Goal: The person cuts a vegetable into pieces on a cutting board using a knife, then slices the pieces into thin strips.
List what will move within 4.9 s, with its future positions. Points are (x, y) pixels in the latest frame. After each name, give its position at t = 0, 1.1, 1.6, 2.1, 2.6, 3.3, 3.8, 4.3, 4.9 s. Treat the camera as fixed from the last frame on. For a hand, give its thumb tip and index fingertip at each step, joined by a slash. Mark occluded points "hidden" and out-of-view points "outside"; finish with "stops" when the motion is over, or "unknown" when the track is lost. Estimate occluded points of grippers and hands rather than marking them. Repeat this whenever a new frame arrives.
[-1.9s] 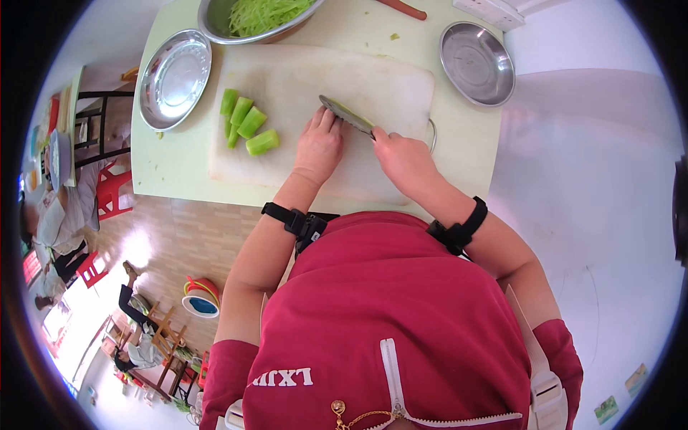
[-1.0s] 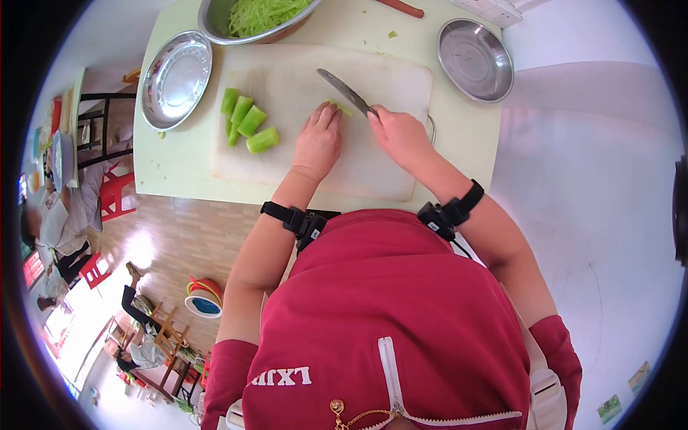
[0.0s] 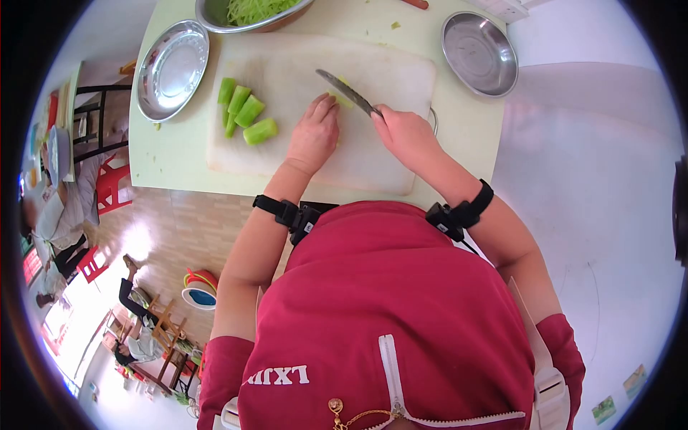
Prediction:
striped cleaver with brown handle: (349, 94) (375, 93) (364, 116) (366, 111) (375, 107) (356, 109) (356, 108) (336, 85) (352, 105)
left hand: (331, 122)/(337, 105) (326, 121)/(330, 106) (321, 132)/(327, 118) (318, 140)/(319, 130) (330, 120)/(329, 105) (343, 116)/(341, 107) (341, 119)/(342, 106) stops
right hand: (375, 117)/(380, 120) (392, 112)/(397, 128) (385, 138)/(389, 145) (386, 133)/(392, 140) (392, 129)/(396, 136) (386, 138)/(392, 133) (390, 136)/(394, 133) (362, 107)/(368, 109) (380, 129)/(387, 129)

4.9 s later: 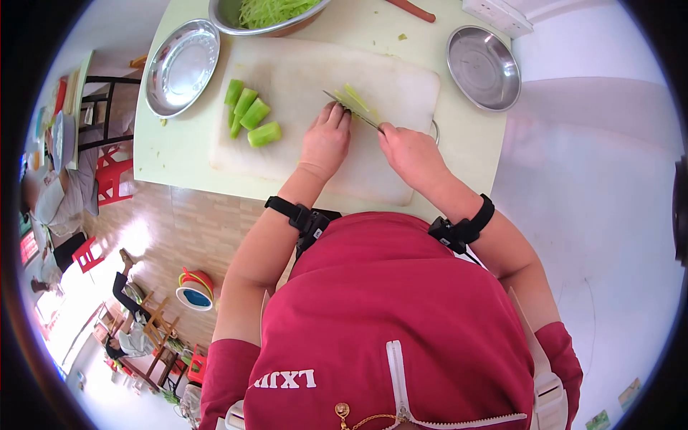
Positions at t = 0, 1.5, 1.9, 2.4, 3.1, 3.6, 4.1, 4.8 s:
striped cleaver with brown handle: (356, 113) (347, 110) (352, 109) (354, 98) (344, 103) (355, 109) (356, 110) (387, 103)
green vegetable slices and thin strips: (356, 101) (353, 100) (352, 100) (343, 106) (352, 99) stops
left hand: (344, 130)/(347, 112) (341, 132)/(345, 114) (339, 133)/(342, 114) (339, 135)/(342, 117) (338, 135)/(342, 116) (339, 135)/(344, 117) (339, 133)/(345, 116) (330, 130)/(340, 115)
right hand: (382, 138)/(389, 138) (370, 135)/(377, 134) (375, 134)/(383, 136) (375, 123)/(381, 129) (364, 126)/(374, 130) (375, 134)/(383, 141) (374, 134)/(382, 143) (397, 118)/(401, 136)

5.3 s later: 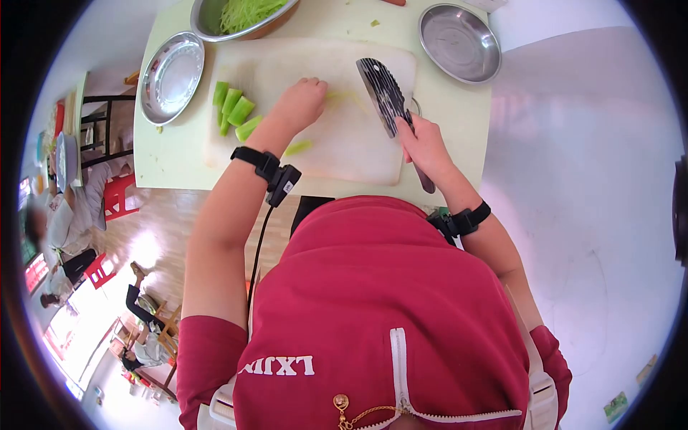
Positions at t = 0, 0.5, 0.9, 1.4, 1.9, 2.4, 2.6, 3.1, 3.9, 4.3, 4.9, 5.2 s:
striped cleaver with brown handle: (387, 100) (392, 104) (393, 103) (394, 101) (396, 101) (397, 101) (396, 99) (341, 115) (318, 141) (370, 134) (372, 122) (368, 116)
green vegetable slices and thin strips: (331, 96) (310, 57) (241, 6) hidden hidden hidden hidden hidden hidden hidden hidden hidden
flat pale green vegetable slice: (299, 147) (299, 147) (299, 147) (299, 147) (299, 147) (299, 147) (299, 147) (299, 147) (299, 147) (299, 147) (305, 142) (302, 123)
left hand: (315, 102)/(317, 95) (313, 68)/(306, 64) (241, 5)/outside (337, 97)/(338, 95) (358, 98)/(362, 94) (338, 115)/(336, 109) (325, 105)/(324, 100) (250, 34)/(247, 10) (294, 91)/(298, 99) outside (301, 148)/(304, 133) (299, 131)/(298, 126)

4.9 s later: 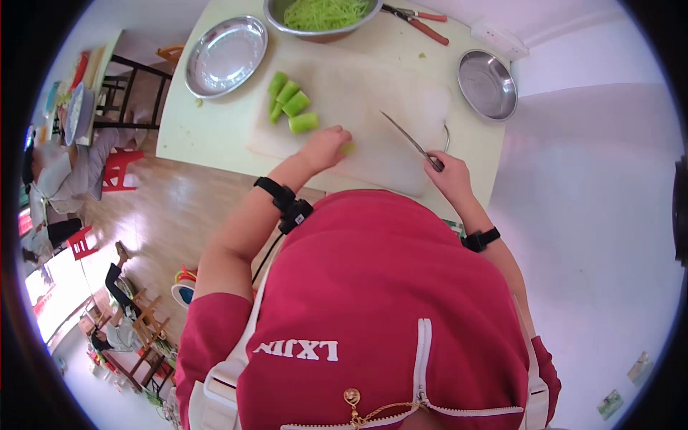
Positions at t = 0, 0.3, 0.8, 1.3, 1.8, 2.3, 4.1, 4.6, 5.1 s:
striped cleaver with brown handle: (412, 141) (406, 135) (416, 120) (390, 104) (403, 104) hidden (401, 102) (408, 103) (408, 103)
flat pale green vegetable slice: (348, 147) (351, 129) (373, 112) stops
left hand: (343, 152)/(349, 139) (347, 136)/(347, 131) (365, 123)/(367, 109) (367, 129)/(370, 116) (308, 155)/(312, 144) unknown
right hand: (425, 163)/(428, 155) (423, 161)/(426, 154) (424, 151)/(424, 151) (401, 134)/(405, 134) (407, 126)/(408, 102) unknown

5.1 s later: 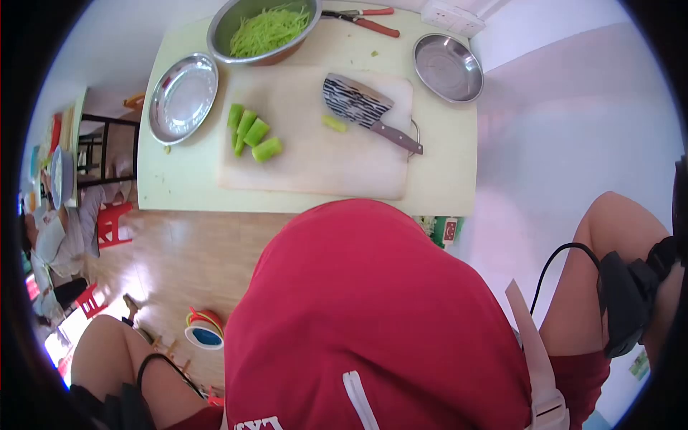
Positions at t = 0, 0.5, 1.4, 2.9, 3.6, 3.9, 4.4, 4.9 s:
striped cleaver with brown handle: (363, 107) (363, 107) (354, 100) (225, 140) stops
white cutting board: (316, 131) (316, 131) (316, 131) (316, 131) (284, 140) (275, 147) (270, 145) (204, 149)
flat pale green vegetable slice: (334, 124) (334, 124) (336, 123) (192, 150) stops

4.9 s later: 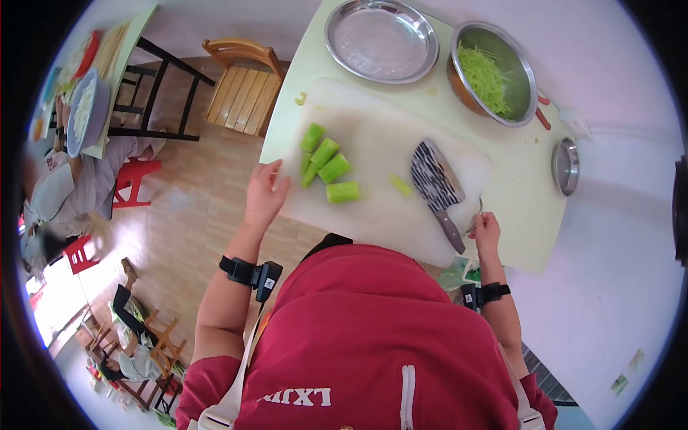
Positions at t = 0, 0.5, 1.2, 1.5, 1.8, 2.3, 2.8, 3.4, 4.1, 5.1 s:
striped cleaver with brown handle: (437, 185) (437, 185) (437, 185) (437, 185) (437, 185) (437, 185) (431, 178) (440, 196) (444, 195) (411, 191)
small curled vegetable scrap: (300, 99) (300, 99) (319, 68) (439, 96) stops
left hand: (286, 180)/(281, 163) (269, 152)/(268, 141) (312, 71)/(311, 63) (414, 79)/(413, 55) (328, 167)/(319, 117) (317, 164)/(300, 110) (327, 82)/(317, 59) (326, 46)/(332, 23) (372, 181)/(387, 180) (381, 192)/(393, 187)
right hand: (476, 215)/(477, 219) (467, 207)/(468, 214) (463, 209)/(468, 212) (462, 208)/(468, 211) (466, 206)/(470, 212) (464, 211)/(466, 217) (425, 223)/(437, 206) (425, 228)/(437, 215) (435, 227)/(439, 217) (412, 220)/(415, 222)

